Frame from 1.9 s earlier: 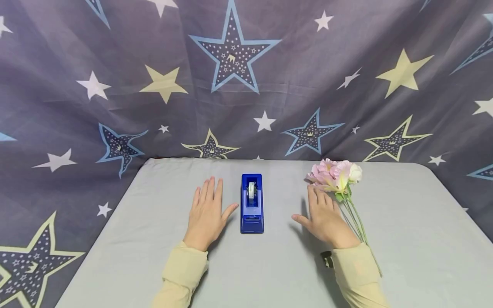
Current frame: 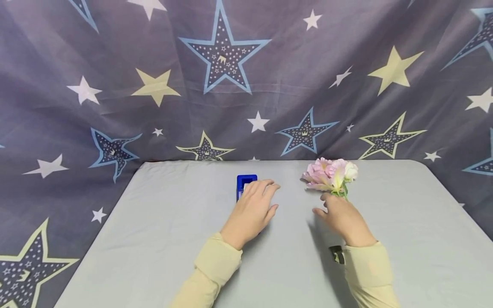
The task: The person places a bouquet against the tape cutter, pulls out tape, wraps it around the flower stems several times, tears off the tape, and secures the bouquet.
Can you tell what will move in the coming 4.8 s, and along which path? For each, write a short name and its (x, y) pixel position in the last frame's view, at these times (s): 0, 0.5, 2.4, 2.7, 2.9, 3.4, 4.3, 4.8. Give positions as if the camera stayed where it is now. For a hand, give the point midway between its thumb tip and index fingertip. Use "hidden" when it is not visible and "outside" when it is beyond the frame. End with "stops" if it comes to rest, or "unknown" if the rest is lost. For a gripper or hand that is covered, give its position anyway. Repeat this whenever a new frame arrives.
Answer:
left hand: (271, 195) (289, 198) (322, 201) (328, 201) (331, 200) (339, 202) (343, 206) (342, 209)

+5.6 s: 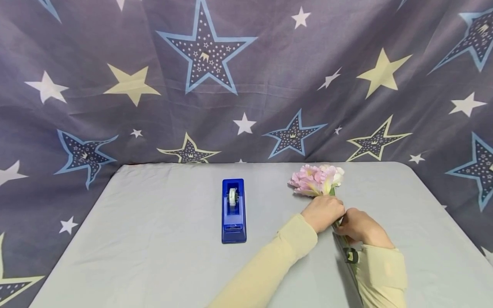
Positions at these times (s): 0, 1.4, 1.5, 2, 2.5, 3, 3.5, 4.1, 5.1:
bouquet of pink and white flowers: (322, 186) (320, 182) (320, 181) (314, 178) (307, 175) (301, 172) (294, 170) (282, 170) (258, 173)
left hand: (329, 212) (328, 210) (328, 209) (324, 206) (319, 204) (315, 204) (310, 202) (301, 205) (281, 206)
right hand: (334, 232) (338, 234) (337, 233) (334, 230) (329, 228) (323, 225) (319, 222) (307, 222) (288, 220)

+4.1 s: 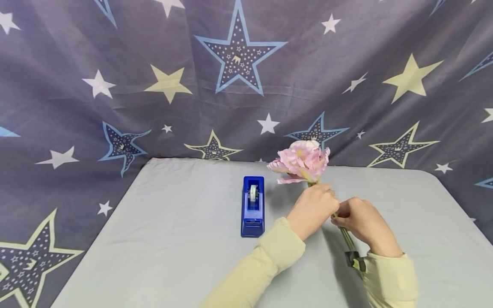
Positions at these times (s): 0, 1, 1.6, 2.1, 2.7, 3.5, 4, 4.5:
bouquet of pink and white flowers: (303, 169) (281, 171) (266, 176) (245, 188) (225, 205) (204, 215) (200, 225) (201, 226)
left hand: (320, 205) (301, 204) (290, 204) (274, 208) (259, 216) (242, 223) (236, 226) (243, 234)
right hand: (327, 222) (308, 217) (298, 214) (289, 214) (277, 219) (262, 229) (261, 231) (260, 233)

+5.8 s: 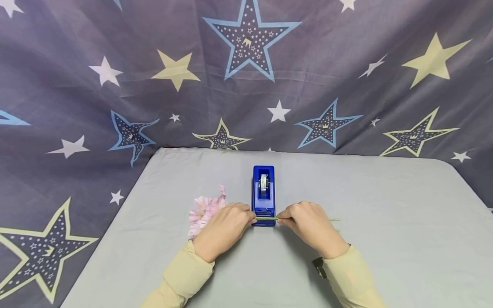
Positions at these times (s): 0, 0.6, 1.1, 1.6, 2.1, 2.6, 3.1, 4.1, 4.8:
right hand: (271, 220) (271, 224) (263, 210) (258, 208) (257, 206) (258, 200) (258, 201) (255, 211) (254, 225)

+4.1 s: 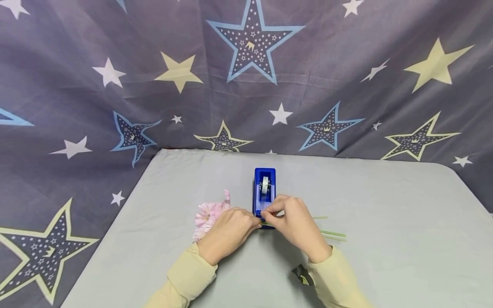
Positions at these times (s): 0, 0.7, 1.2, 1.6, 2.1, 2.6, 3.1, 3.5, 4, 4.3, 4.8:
right hand: (256, 214) (255, 228) (259, 233) (259, 233) (262, 233) (262, 234) (262, 232) (262, 231) (265, 229) stops

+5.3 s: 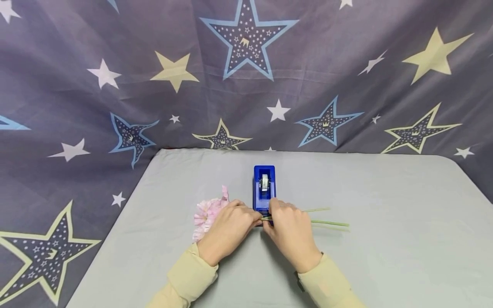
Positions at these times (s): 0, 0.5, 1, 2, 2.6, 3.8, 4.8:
right hand: (263, 215) (262, 217) (262, 218) (259, 217) (258, 217) (258, 225) (256, 221)

